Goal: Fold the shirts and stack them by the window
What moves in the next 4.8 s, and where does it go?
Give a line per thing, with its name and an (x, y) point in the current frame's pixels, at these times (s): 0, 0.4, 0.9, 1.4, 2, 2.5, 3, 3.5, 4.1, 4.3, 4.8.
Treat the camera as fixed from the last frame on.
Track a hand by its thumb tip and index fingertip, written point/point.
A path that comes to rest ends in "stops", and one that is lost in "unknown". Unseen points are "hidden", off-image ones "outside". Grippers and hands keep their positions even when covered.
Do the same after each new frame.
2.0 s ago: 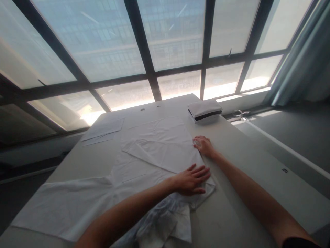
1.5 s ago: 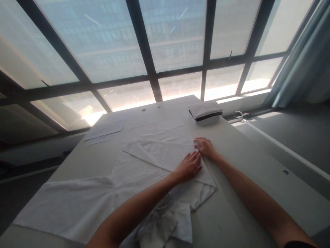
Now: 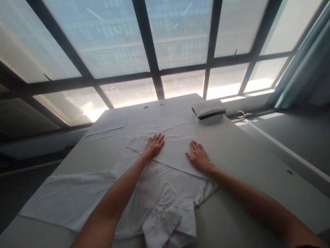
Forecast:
left hand: (164, 143)/(164, 136) (162, 143)/(161, 135) (145, 141)/(143, 135) (144, 140)/(140, 136) (144, 139)/(141, 136) (143, 139)/(141, 136) (143, 139)/(141, 135) (143, 139)/(141, 135) (158, 140)/(157, 133) (178, 150)/(179, 141) (148, 143)/(146, 137)
right hand: (186, 154)/(189, 144) (192, 154)/(194, 144) (192, 154)/(194, 144) (193, 154)/(194, 145) (200, 186)/(193, 170) (175, 157)/(177, 147) (195, 141)/(200, 135) (193, 171)/(185, 159) (182, 153)/(180, 144) (179, 153)/(178, 144) (181, 155)/(180, 146)

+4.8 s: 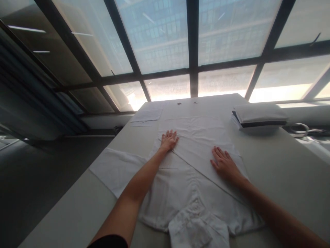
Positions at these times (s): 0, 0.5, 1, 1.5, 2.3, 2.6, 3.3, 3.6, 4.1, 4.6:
white long-sleeved shirt: (192, 165) (192, 165) (192, 165) (192, 165) (192, 165) (192, 165) (192, 170) (193, 170) (192, 181) (192, 169)
left hand: (178, 138)/(177, 132) (177, 136)/(173, 131) (175, 135)/(172, 131) (185, 143)/(184, 136) (185, 143)/(184, 136) (183, 141)/(182, 135) (107, 166)/(104, 160) (102, 171)/(103, 167) (149, 157)/(152, 153) (121, 174)/(115, 172)

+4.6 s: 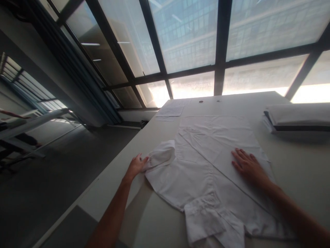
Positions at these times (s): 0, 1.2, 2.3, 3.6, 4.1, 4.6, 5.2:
left hand: (148, 157)/(143, 154) (166, 143)/(166, 141) (221, 155)/(222, 147) (172, 150)/(175, 145) (172, 148)/(174, 144) (171, 162)/(173, 152) (161, 191)/(167, 179)
right hand: (234, 162)/(232, 152) (234, 161)/(232, 152) (233, 156)/(231, 146) (246, 114)/(256, 102) (242, 130)/(249, 125) unknown

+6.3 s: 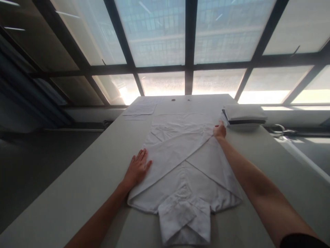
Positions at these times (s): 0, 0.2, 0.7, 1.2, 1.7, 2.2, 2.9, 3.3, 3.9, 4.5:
left hand: (150, 161)/(148, 151) (150, 161)/(148, 151) (149, 161)/(148, 151) (163, 159)/(164, 149) (156, 180)/(162, 167) (148, 146)/(149, 143) (147, 147)/(146, 150) (145, 147)/(144, 150) (155, 156)/(153, 147) (152, 167)/(156, 156)
right hand: (216, 127)/(220, 121) (205, 128)/(206, 123) (188, 139)/(189, 131) (194, 136)/(196, 129) (195, 136)/(196, 129) (203, 130)/(203, 128) (207, 128)/(208, 128) (206, 126)/(208, 126) (189, 138)/(190, 131) unknown

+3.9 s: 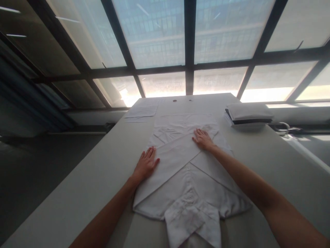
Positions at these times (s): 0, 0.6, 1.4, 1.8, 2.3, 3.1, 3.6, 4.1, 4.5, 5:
white long-sleeved shirt: (189, 159) (189, 159) (189, 159) (189, 159) (189, 159) (188, 161) (191, 146) (192, 139) stops
left hand: (158, 159)/(157, 150) (156, 170)/(160, 159) (155, 180)/(161, 166) (178, 150)/(181, 143) (165, 153)/(166, 143) (157, 179)/(161, 166) (166, 160)/(168, 151) (166, 161)/(169, 151) (159, 172)/(161, 159) (175, 184)/(182, 166)

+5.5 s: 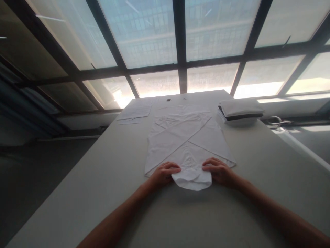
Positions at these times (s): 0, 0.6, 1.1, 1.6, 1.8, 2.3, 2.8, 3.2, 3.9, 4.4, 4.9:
left hand: (178, 177)/(182, 172) (176, 164)/(171, 170) (174, 162)/(172, 154) (186, 164)/(188, 154) (199, 171)/(198, 157) (194, 173)/(197, 157) (184, 171)/(182, 156) (173, 176)/(172, 160) (176, 177)/(179, 163) (176, 176)/(178, 162) (175, 173)/(174, 159)
right hand: (207, 175)/(201, 172) (203, 160)/(205, 164) (204, 160)/(203, 153) (205, 160)/(203, 156) (206, 159)/(204, 155) (183, 168)/(184, 154) (192, 168)/(194, 154) (201, 166)/(201, 153) (199, 172)/(192, 160) (198, 171)/(193, 159) (205, 161)/(203, 150)

